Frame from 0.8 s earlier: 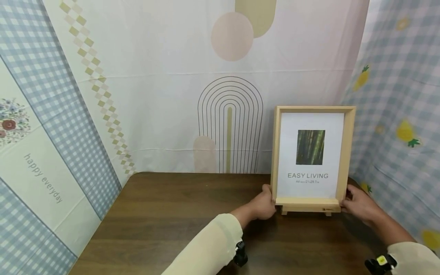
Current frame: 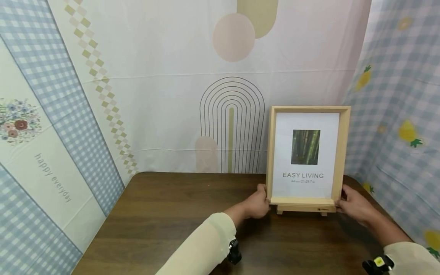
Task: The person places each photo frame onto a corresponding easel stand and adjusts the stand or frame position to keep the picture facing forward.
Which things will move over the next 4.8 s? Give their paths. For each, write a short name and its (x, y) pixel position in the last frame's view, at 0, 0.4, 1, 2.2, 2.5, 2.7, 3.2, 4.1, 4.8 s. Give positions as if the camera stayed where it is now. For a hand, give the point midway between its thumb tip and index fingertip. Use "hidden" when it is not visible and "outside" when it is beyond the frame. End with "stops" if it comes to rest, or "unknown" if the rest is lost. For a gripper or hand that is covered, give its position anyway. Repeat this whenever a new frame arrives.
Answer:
wooden photo frame with Easy Living print: (307, 155) (303, 156) (300, 156) (291, 155) (289, 156) (287, 156) (283, 154) (277, 158) (270, 158)
small wooden easel stand: (303, 209) (300, 209) (297, 209) (288, 208) (286, 210) (284, 210) (281, 208) (273, 213) (268, 212)
left hand: (270, 193) (267, 193) (264, 193) (256, 194) (253, 195) (252, 195) (249, 194) (241, 197) (235, 196)
right hand: (335, 193) (333, 193) (329, 193) (319, 194) (318, 195) (316, 195) (312, 192) (306, 198) (300, 197)

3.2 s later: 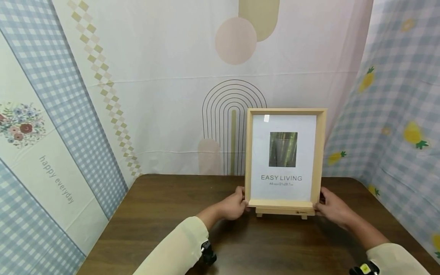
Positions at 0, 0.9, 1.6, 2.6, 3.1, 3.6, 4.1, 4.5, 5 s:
wooden photo frame with Easy Living print: (285, 157) (278, 161) (271, 161) (264, 160) (260, 160) (257, 162) (252, 158) (250, 159) (245, 158)
small wooden easel stand: (282, 212) (274, 216) (269, 215) (261, 214) (257, 215) (254, 218) (251, 212) (248, 212) (244, 212)
left hand: (249, 197) (242, 200) (236, 199) (228, 198) (225, 198) (221, 200) (219, 196) (217, 197) (212, 197)
right hand: (314, 196) (308, 202) (301, 201) (293, 201) (289, 201) (285, 204) (281, 198) (278, 198) (275, 198)

